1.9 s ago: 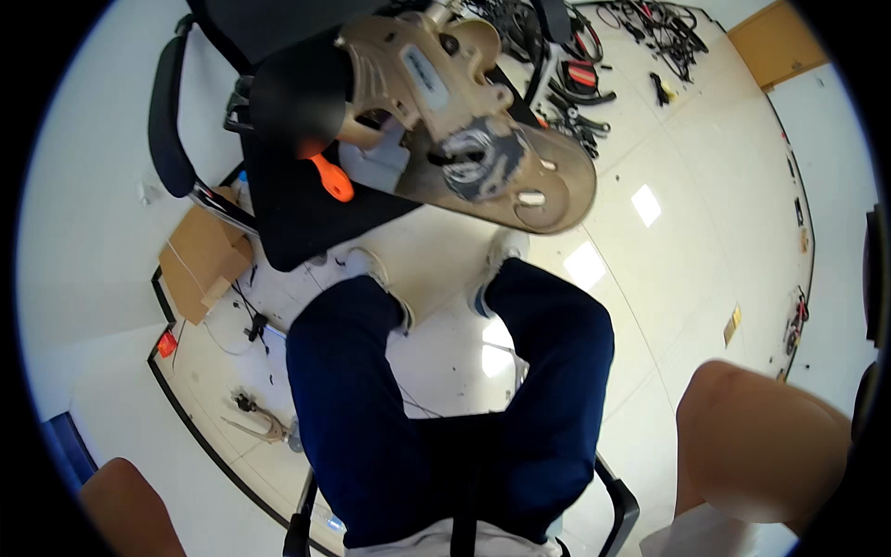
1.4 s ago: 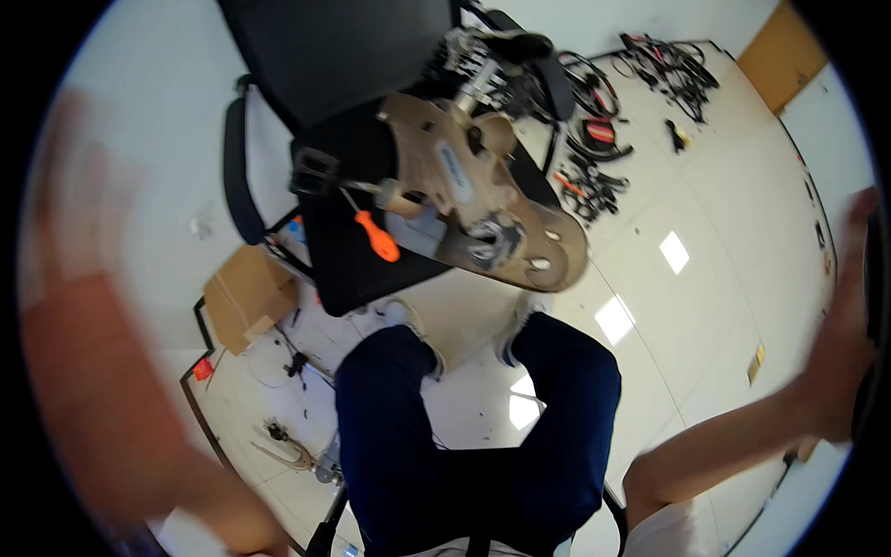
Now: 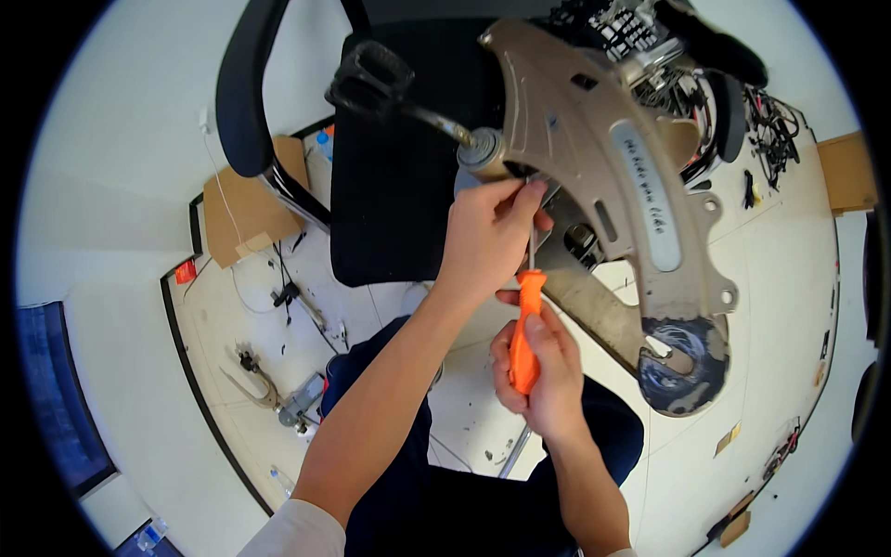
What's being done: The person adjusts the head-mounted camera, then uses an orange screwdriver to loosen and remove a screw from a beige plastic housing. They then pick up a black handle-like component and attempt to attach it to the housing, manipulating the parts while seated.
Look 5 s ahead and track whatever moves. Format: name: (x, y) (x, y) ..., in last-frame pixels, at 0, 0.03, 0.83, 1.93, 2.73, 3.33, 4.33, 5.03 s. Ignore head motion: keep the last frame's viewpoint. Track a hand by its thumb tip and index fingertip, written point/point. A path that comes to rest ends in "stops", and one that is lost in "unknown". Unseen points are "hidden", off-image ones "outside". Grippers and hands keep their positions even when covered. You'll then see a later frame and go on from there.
orange-handled screwdriver: (529, 298) (532, 298) (529, 295) (539, 291) (511, 254) (420, 351) (546, 299) (555, 304)
left hand: (536, 194)/(538, 226) (538, 191)/(540, 225) (535, 173)/(549, 191) (600, 189)/(603, 202) (665, 177)/(651, 172) (599, 204)/(594, 193) (558, 183)/(572, 198) (532, 208)/(534, 219)
right hand: (533, 317)/(499, 301) (537, 313)/(502, 297) (534, 303)/(501, 285) (597, 357)/(611, 322) (711, 320)/(743, 286) (635, 406)/(657, 353) (592, 338)/(571, 324) (560, 357)/(542, 339)

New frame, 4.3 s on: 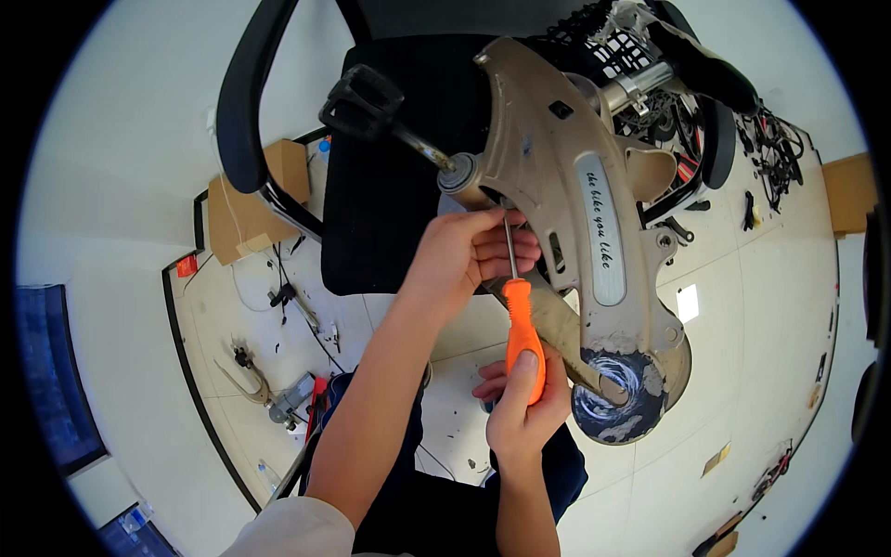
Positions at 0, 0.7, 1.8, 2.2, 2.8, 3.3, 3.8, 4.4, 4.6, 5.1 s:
orange-handled screwdriver: (519, 306) (483, 318) (529, 285) (547, 271) (523, 286) (519, 290) (490, 289) (483, 293) (484, 303) (488, 292)
left hand: (502, 202)/(520, 215) (479, 224)/(485, 233) (520, 200)/(530, 208) (538, 197)/(548, 201) (500, 198)/(511, 202) (489, 204)/(501, 211) (481, 201)/(500, 208) (484, 206)/(492, 215) (483, 216)/(486, 224) (479, 216)/(497, 220)
right hand: (525, 349)/(514, 334) (493, 364)/(486, 346) (525, 331)/(554, 302) (521, 363)/(540, 322) (499, 367)/(544, 323) (511, 360)/(509, 341) (484, 350)/(499, 321) (448, 365)/(500, 336) (463, 366)/(495, 347) (508, 338)/(467, 362)

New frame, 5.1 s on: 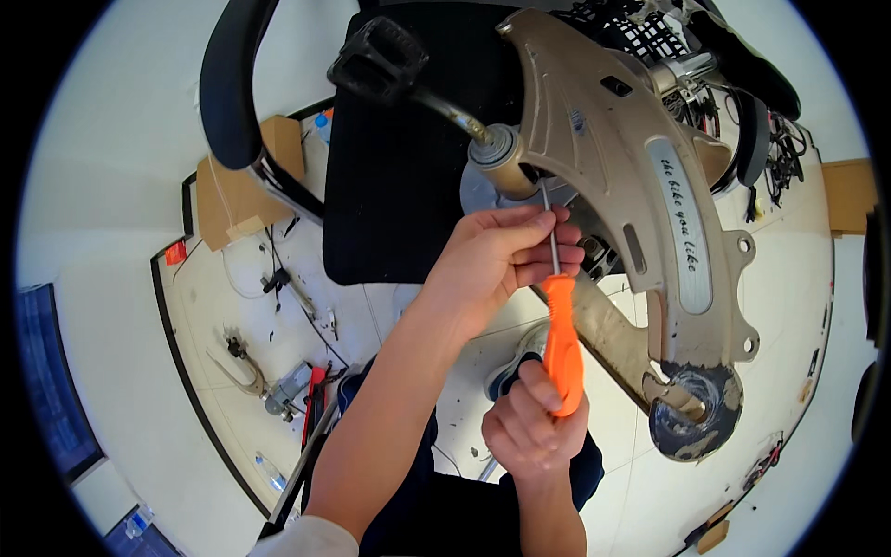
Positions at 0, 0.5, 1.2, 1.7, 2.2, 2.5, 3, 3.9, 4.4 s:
orange-handled screwdriver: (560, 299) (531, 296) (543, 285) (525, 286) (501, 285) (458, 287) (429, 293) (787, 262) (777, 232)
left hand: (552, 206)/(565, 212) (546, 202)/(537, 212) (547, 195)/(555, 203) (531, 196)/(536, 191) (495, 184)/(513, 181) (446, 186)/(471, 187) (427, 197)/(453, 204) (750, 192)/(734, 157) (733, 157)/(722, 128)
right hand: (574, 350)/(539, 386) (550, 354)/(503, 331) (571, 334)/(516, 304) (537, 334)/(500, 310) (479, 360)/(503, 339) (435, 343)/(470, 312) (420, 309)/(418, 318) (789, 298)/(797, 264) (780, 264)/(786, 230)

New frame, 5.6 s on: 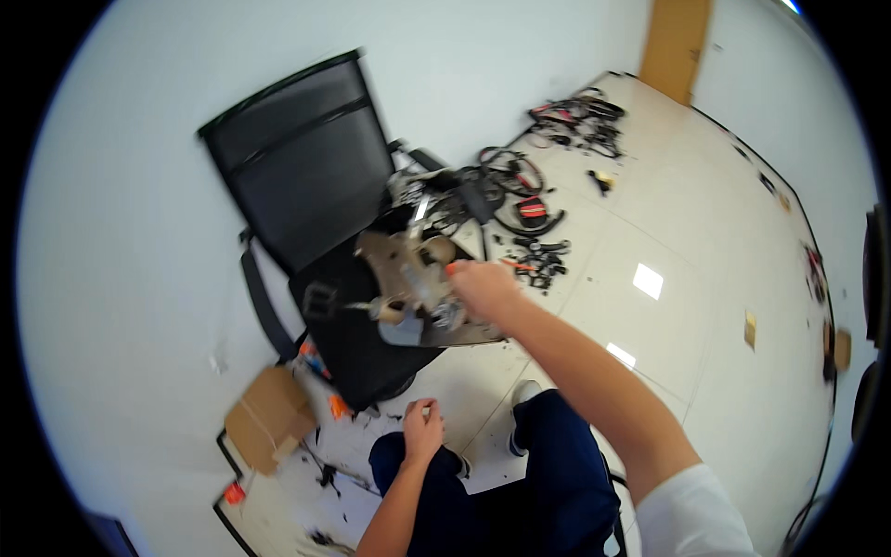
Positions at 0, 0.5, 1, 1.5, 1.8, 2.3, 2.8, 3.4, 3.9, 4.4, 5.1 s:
orange-handled screwdriver: (452, 270) (476, 255) (470, 266) (463, 285) (440, 289) (427, 316) (442, 331) (441, 307) (444, 288) (442, 283) (436, 287)
left hand: (433, 404)/(434, 402) (480, 454)/(475, 445) (480, 460)/(478, 445) (623, 526)/(618, 512) outside/(612, 542) unknown
right hand: (463, 288)/(463, 283) (485, 279)/(483, 277) (474, 284)/(477, 275) (477, 312)/(472, 300) (452, 313)/(448, 302) (434, 327)/(442, 314) (446, 343)/(453, 327) (449, 321)/(457, 310) (454, 299)/(460, 292) (450, 294)/(456, 287) (447, 297)/(449, 293)

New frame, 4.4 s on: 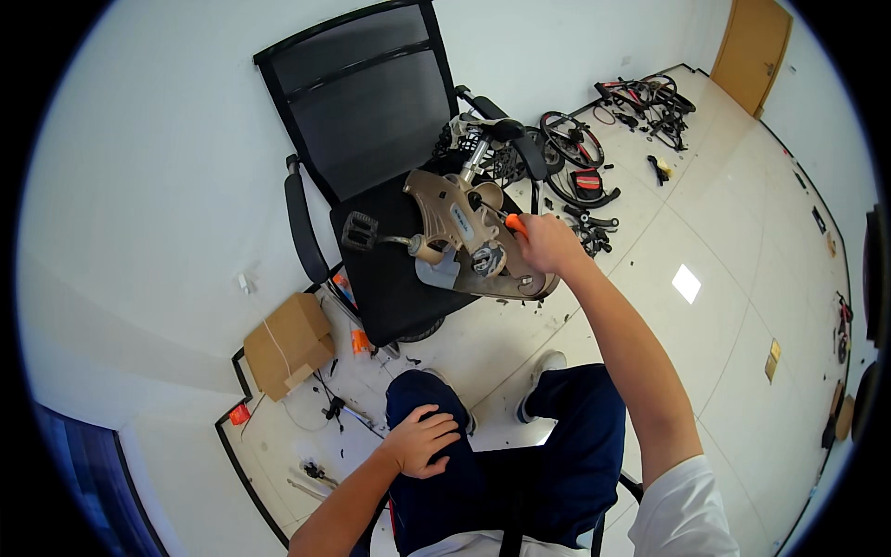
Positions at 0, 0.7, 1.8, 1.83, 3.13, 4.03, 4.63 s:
right hand: (520, 236)/(526, 231) (516, 239)/(518, 235) (528, 224)/(531, 224) (527, 222)/(530, 223) (536, 226)/(541, 221) (530, 221)/(545, 211) (524, 222)/(535, 204)

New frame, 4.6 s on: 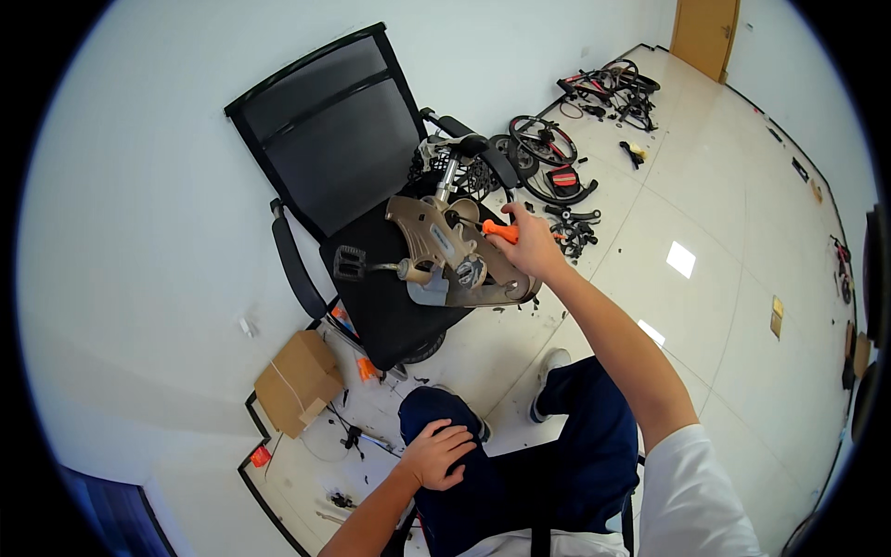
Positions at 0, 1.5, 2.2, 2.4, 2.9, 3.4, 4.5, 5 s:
orange-handled screwdriver: (493, 228) (489, 224) (484, 223) (481, 228) (491, 223) (483, 226) (472, 227) (471, 232)
left hand: (461, 465)/(473, 444) (456, 460)/(471, 442) (450, 472)/(465, 452) (453, 469)/(465, 450) (454, 469)/(470, 449) (444, 470)/(460, 451) (446, 467)/(461, 448) (440, 469)/(453, 450)
right hand: (497, 232)/(505, 214) (510, 201)/(506, 209) (500, 220)/(513, 212) (493, 227)/(511, 221) (499, 223)/(520, 219) (500, 220)/(518, 217) (482, 230)/(500, 225) (479, 230)/(497, 252)

